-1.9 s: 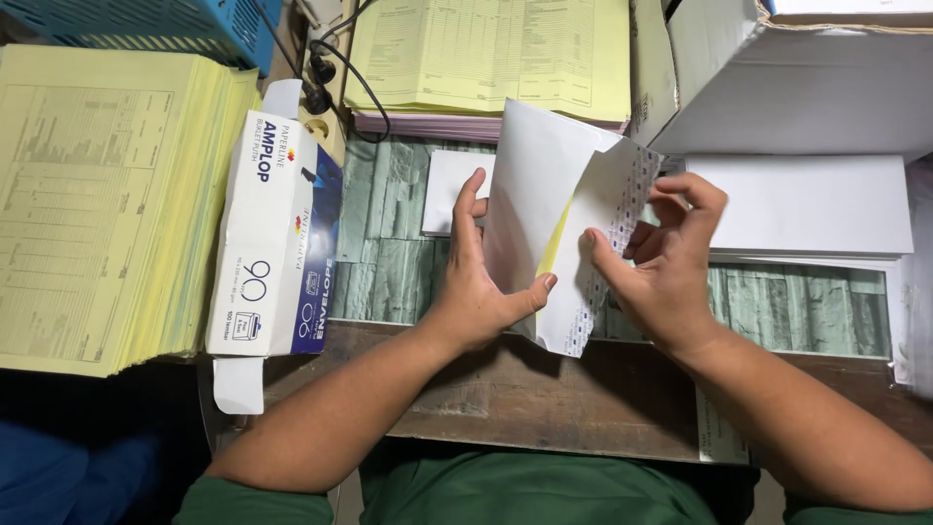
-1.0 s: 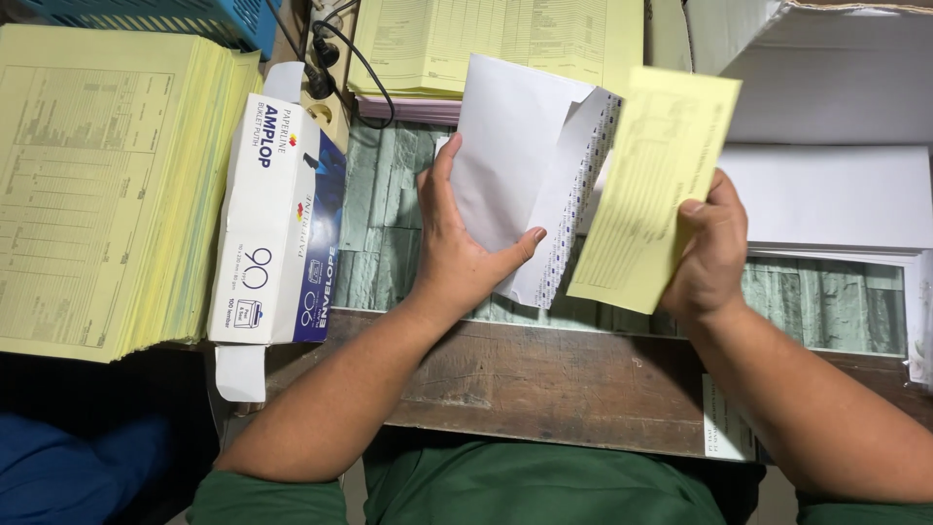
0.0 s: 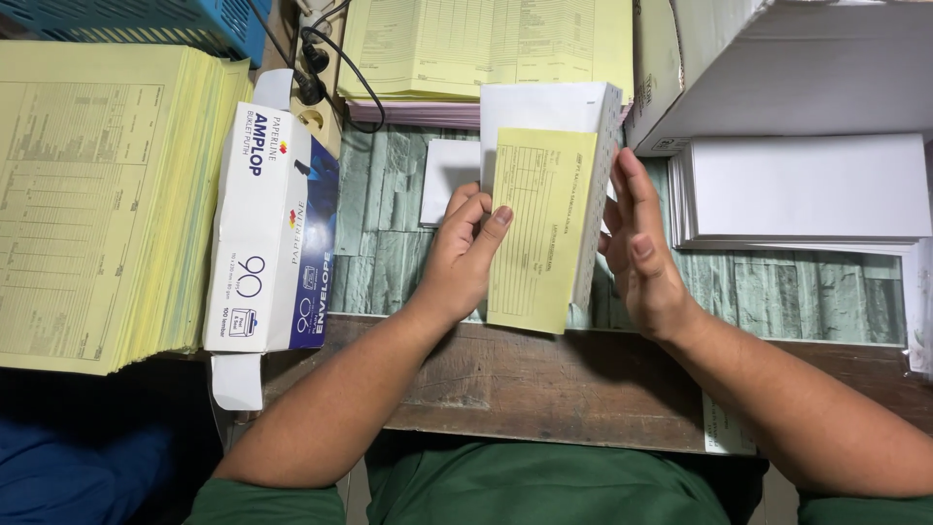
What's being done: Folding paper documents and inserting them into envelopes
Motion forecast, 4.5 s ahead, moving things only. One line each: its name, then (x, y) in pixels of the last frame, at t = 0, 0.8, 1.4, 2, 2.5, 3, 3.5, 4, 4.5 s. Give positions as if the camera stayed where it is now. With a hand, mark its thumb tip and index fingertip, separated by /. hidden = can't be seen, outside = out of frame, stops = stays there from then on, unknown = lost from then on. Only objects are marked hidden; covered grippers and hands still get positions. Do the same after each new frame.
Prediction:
white envelope: (551, 182) (763, 189) (894, 193) (855, 189) (850, 185) (825, 189) (823, 179) (803, 178) (804, 189)
yellow printed form: (541, 229) (542, 250) (543, 244) (543, 244) (544, 240) (538, 238) (542, 240) (542, 234) (552, 251)
left hand: (507, 208)/(501, 235) (504, 224)/(522, 235) (507, 218)/(521, 233) (508, 218)/(525, 228) (502, 218)/(507, 236) (498, 216)/(513, 227) (503, 218)/(516, 227) (507, 218)/(519, 227) (539, 242)/(531, 225)

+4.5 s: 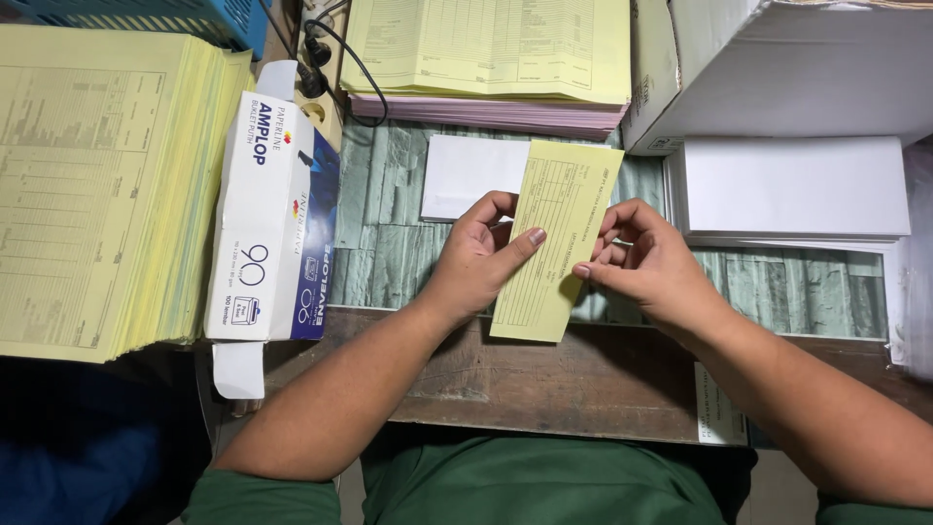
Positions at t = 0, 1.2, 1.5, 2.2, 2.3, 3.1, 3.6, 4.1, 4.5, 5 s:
yellow printed form: (555, 241) (570, 220) (568, 219) (558, 220) (560, 217) (526, 307) (522, 320) stops
left hand: (545, 230)/(536, 214) (557, 251)/(494, 159) (551, 239)/(511, 161) (555, 241)/(529, 198) (554, 239)/(527, 198) (441, 306)/(396, 215) (510, 331)/(497, 256) (546, 375)/(532, 280) (537, 372)/(517, 270) (495, 364)/(444, 249)
right hand: (584, 271)/(600, 232) (596, 238)/(603, 221) (603, 235)/(612, 223) (595, 233)/(611, 217) (602, 225)/(616, 215) (655, 317)/(674, 243) (578, 334)/(579, 269) (542, 357)/(540, 276) (543, 360)/(544, 273) (566, 351)/(587, 267)

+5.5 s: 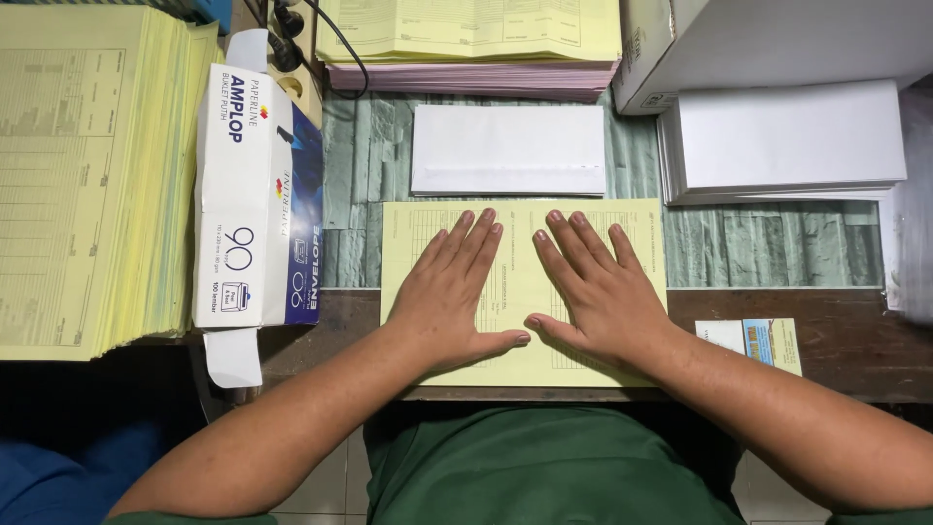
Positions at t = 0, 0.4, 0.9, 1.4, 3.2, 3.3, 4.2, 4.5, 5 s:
yellow printed form: (522, 293) (522, 293) (521, 301) (506, 296) hidden outside outside stops
left hand: (531, 342)/(497, 228) (498, 335)/(445, 223) (491, 404)/(511, 347) (481, 362)/(487, 361) (529, 246)/(537, 250) (537, 258)/(541, 250) (530, 247)/(519, 249) stops
right hand: (528, 318)/(537, 232) (582, 320)/(601, 240) (569, 406)/(541, 347) (615, 391)/(575, 351) unknown

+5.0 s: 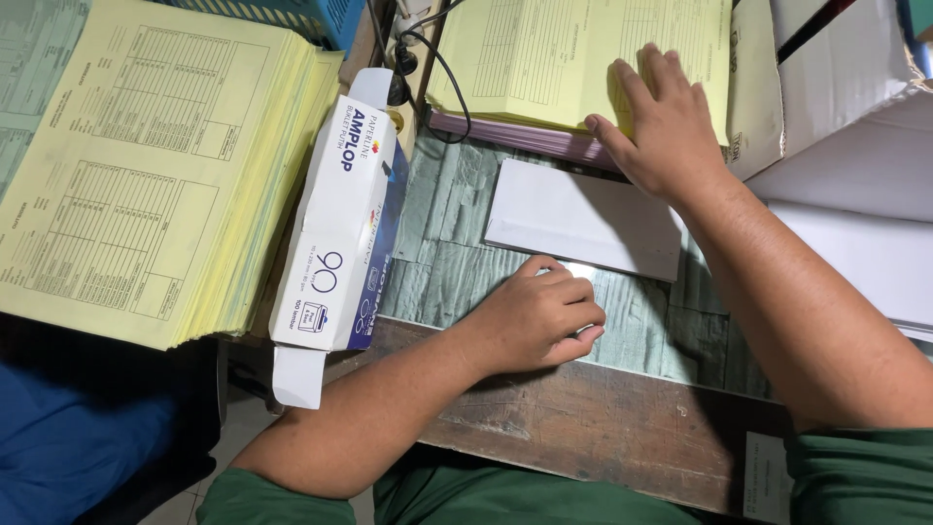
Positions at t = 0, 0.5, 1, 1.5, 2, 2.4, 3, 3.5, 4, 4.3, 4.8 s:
yellow printed form: (586, 44) (588, 74) stops
white envelope: (585, 219) (585, 219) (585, 219) (590, 218) (643, 253) (643, 269) (635, 262) (598, 243) (647, 212) (642, 272) (653, 276)
yellow printed form: hidden hidden hidden hidden hidden hidden hidden (696, 287) (625, 303) (598, 322) (596, 334)
left hand: (596, 325)/(589, 326) (593, 326)/(587, 323) (571, 283)/(593, 261) (547, 259)/(577, 232) (646, 369)/(649, 326) (619, 334)/(585, 217) (632, 342)/(584, 222) (622, 307)/(550, 204) (591, 281)/(608, 261) (581, 269)/(598, 266) (586, 269)/(601, 279)
right hand: (594, 118)/(619, 63) (576, 103)/(607, 57) (595, 85)/(631, 35) (635, 312)/(634, 297) (640, 309)/(627, 305) (644, 318)/(644, 308) (632, 297)/(639, 281) (727, 293)/(703, 256) (663, 320)/(681, 233) (717, 308)/(750, 241) (690, 279)/(746, 246)

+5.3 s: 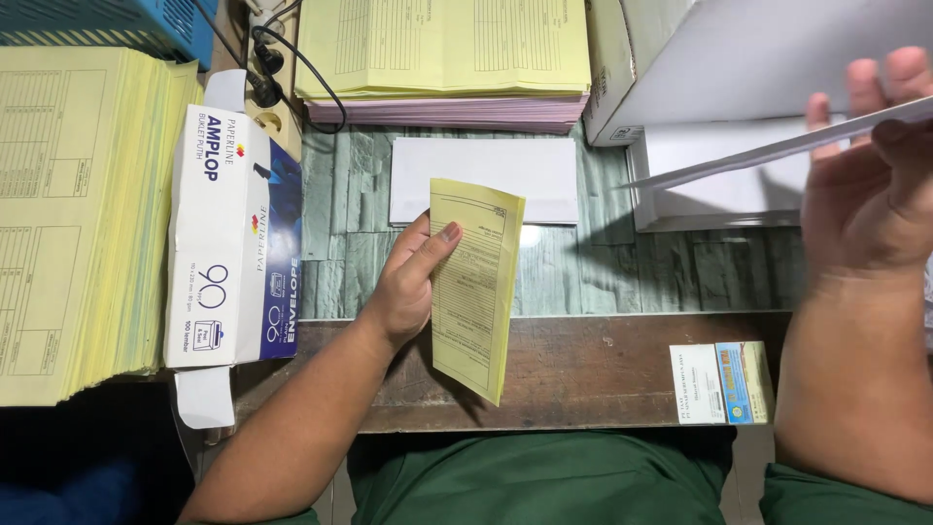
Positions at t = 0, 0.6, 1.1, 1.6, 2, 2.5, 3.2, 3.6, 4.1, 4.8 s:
white envelope: (795, 144) (704, 193) (724, 174) (821, 173) (733, 215) (736, 221) (744, 166) (721, 174) stops
yellow printed form: (474, 289) (471, 276) (473, 277) (476, 275) (475, 278) (470, 272) (478, 255) (497, 267) (492, 268) (531, 245)
left hand: (453, 230)/(480, 217) (456, 226)/(475, 208) (458, 229)/(479, 214) (457, 227)/(480, 213) (456, 230)/(481, 217) (454, 226)/(474, 212) (450, 213)/(467, 202) (468, 228)/(475, 202) (491, 238)/(521, 232) (492, 269)/(461, 198)
right hand: (881, 122)/(913, 91) (721, 221)/(722, 176) (700, 198)/(713, 183) (900, 184)/(889, 179) (742, 174)/(735, 142) (707, 290)/(700, 206) (707, 221)/(693, 182) (532, 293)/(542, 240) (524, 275)/(534, 244) (560, 220)/(565, 205)

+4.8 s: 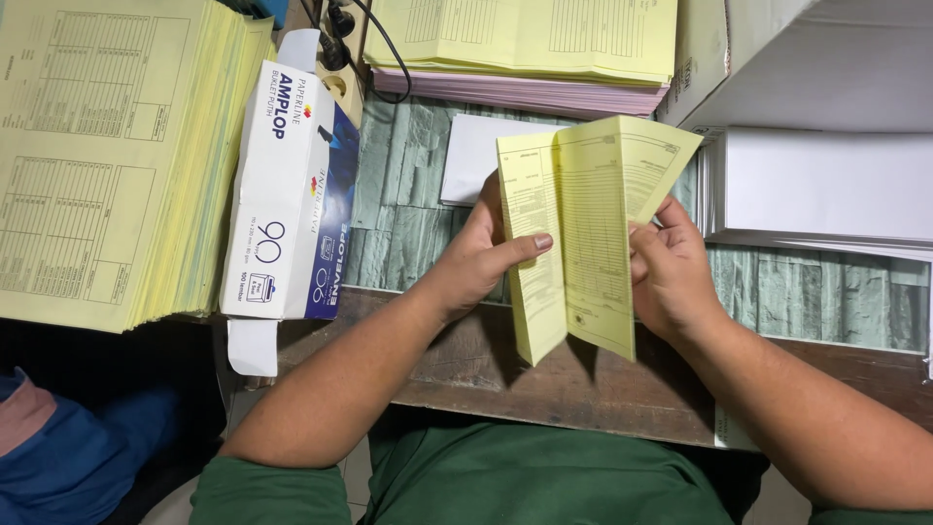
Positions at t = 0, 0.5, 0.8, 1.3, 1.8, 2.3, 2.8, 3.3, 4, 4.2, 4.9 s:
yellow printed form: (586, 241) (579, 238) (555, 298) (541, 314) (541, 314) (541, 314) (541, 314) (541, 314) (536, 332) (528, 335) (599, 245)
left hand: (544, 260)/(520, 184) (500, 241)/(419, 137) (461, 289)/(403, 179) (466, 274)/(433, 203) (542, 324)/(548, 266) (530, 340)/(486, 242) (535, 362)/(518, 266) (536, 372)/(502, 269) (503, 429)/(513, 374) (491, 415)/(502, 393) (490, 521)/outside
right hand: (621, 219)/(629, 203) (704, 233)/(732, 170) (671, 309)/(693, 251) (677, 282)/(731, 258) (560, 350)/(541, 278) (570, 364)/(565, 270) (572, 370)/(577, 292) (550, 384)/(564, 303) (535, 443)/(522, 368) (550, 432)/(524, 379) (727, 234)/(694, 199)

